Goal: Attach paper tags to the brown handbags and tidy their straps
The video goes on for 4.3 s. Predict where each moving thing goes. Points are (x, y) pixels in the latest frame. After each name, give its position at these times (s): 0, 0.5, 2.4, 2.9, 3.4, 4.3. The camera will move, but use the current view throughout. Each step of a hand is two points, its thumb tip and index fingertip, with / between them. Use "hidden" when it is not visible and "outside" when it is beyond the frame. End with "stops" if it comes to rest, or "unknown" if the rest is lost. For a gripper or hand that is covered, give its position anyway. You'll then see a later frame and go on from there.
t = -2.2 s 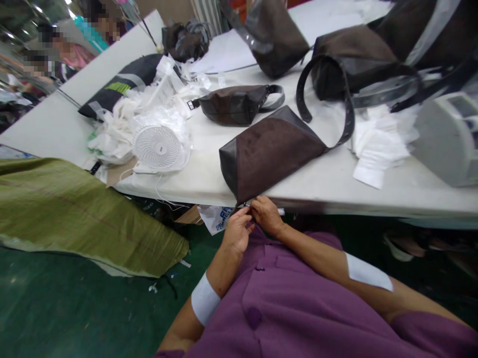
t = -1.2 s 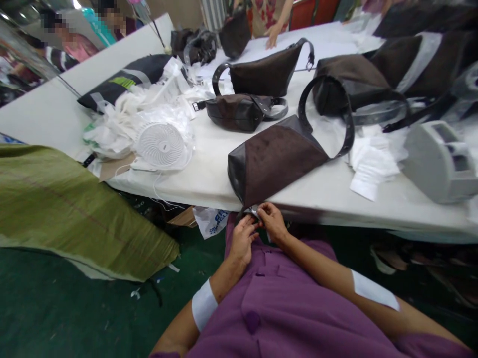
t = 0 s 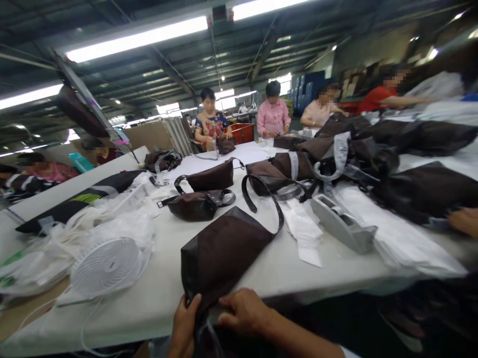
brown handbag with black strap: (223, 253) (199, 242) (234, 244) (223, 250) (208, 281) (196, 297)
long clear plastic strap sleeve: hidden hidden (418, 232) (475, 241) outside (343, 299)
left hand: (199, 294)/(194, 289) (202, 241)/(199, 236) (288, 282)/(271, 266) (266, 267)/(255, 248) (344, 328)/(327, 317) (327, 353)/(316, 335)
right hand: (224, 310)/(225, 303) (263, 200)/(260, 204) (442, 253)/(432, 254) outside outside outside

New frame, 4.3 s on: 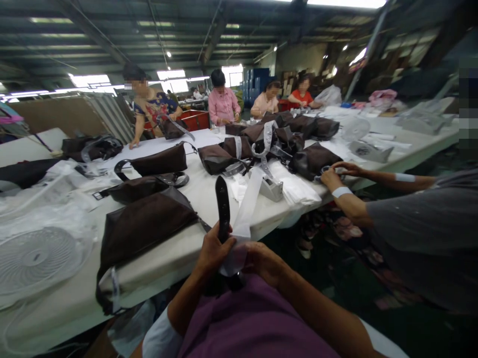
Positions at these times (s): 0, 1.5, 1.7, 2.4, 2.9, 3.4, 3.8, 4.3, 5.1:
brown handbag with black strap: (146, 227) (131, 222) (135, 220) (141, 219) (143, 218) (147, 218) (148, 216) (151, 218) (146, 218)
long clear plastic strap sleeve: (246, 209) (236, 189) (237, 190) (234, 196) (236, 192) (242, 197) (238, 204) (243, 202) (223, 218)
left hand: (236, 236)/(232, 231) (187, 271)/(189, 285) (190, 269)/(192, 284) (205, 262)/(203, 274) (213, 266)/(215, 259) (205, 260)/(206, 264) (214, 265)/(215, 260) (190, 281)/(190, 284) (199, 250)/(202, 246)
right hand: (242, 248)/(236, 250) (216, 207)/(222, 213) (215, 211)/(223, 217) (212, 221)/(214, 225) (220, 226)/(221, 230) (220, 230)/(223, 237) (226, 228)/(227, 235) (217, 245)/(218, 249) (212, 240)/(204, 239)

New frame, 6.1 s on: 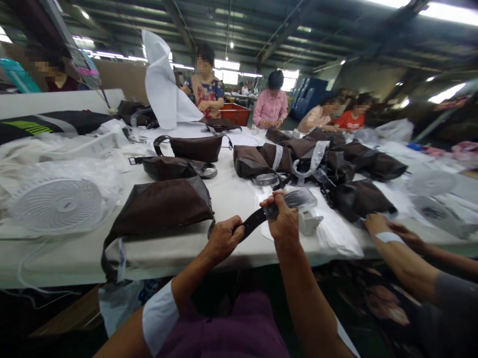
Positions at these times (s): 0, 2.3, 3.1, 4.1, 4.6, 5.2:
brown handbag with black strap: (164, 207) (153, 222) (144, 227) (157, 213) (157, 210) (162, 208)
long clear plastic strap sleeve: (295, 199) (231, 241) (242, 243) (259, 234) (270, 228) (268, 214)
left hand: (242, 228)/(240, 236) (176, 284)/(176, 265) (189, 274)/(187, 267) (198, 254)/(204, 250) (210, 232)/(209, 235) (212, 231)/(211, 234)
right hand: (276, 195)/(276, 195) (167, 285)/(167, 284) (162, 300)/(165, 276) (206, 271)/(211, 247) (217, 240)/(224, 230) (230, 233)/(231, 228)

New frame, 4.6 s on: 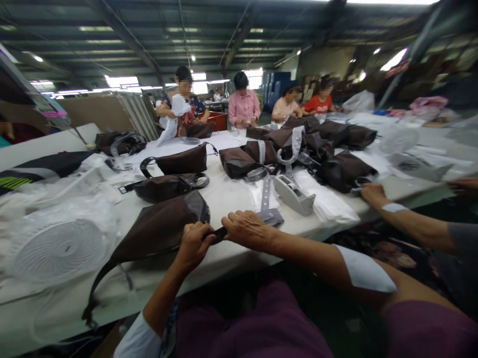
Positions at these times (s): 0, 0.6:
long clear plastic strap sleeve: (269, 216) (263, 202)
right hand: (225, 240)/(228, 229) (233, 229)/(234, 225)

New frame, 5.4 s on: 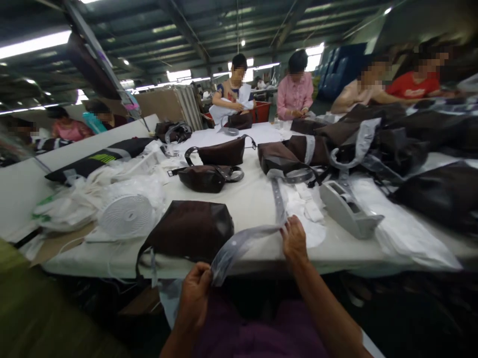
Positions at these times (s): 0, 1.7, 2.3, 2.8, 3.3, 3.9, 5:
brown handbag with black strap: (190, 229) (178, 224) (182, 224) (183, 227) (182, 226) (186, 227) (204, 233)
long clear plastic strap sleeve: (258, 232) (276, 209) (274, 211) (276, 216) (274, 225) (271, 242) (312, 273)
left hand: (212, 271)/(210, 276) (232, 224)/(234, 225) (229, 224)/(231, 226) (231, 232)/(233, 235) (215, 230)/(219, 232) (226, 235)/(227, 245) (159, 258)/(159, 257)
right hand: (288, 217)/(289, 213) (248, 208)/(244, 215) (238, 222)/(232, 215) (258, 205)/(251, 208) (245, 224)/(237, 215) (232, 253)/(225, 242) (287, 223)/(291, 211)

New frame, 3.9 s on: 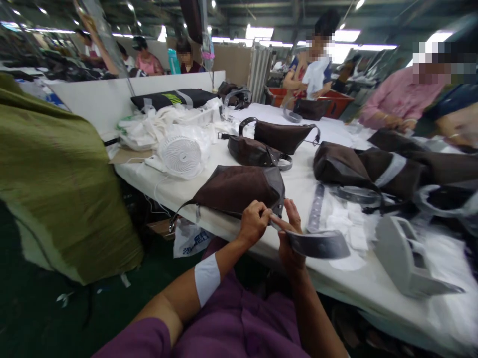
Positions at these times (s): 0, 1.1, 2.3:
brown handbag with black strap: (239, 189) (238, 202) (259, 191)
long clear plastic strap sleeve: (325, 244) (334, 291) (297, 214)
left hand: (270, 213)/(267, 223) (197, 203)/(198, 202) (229, 189)/(232, 191)
right hand: (282, 232)/(273, 219) (329, 235)/(339, 225) (253, 201)/(253, 185)

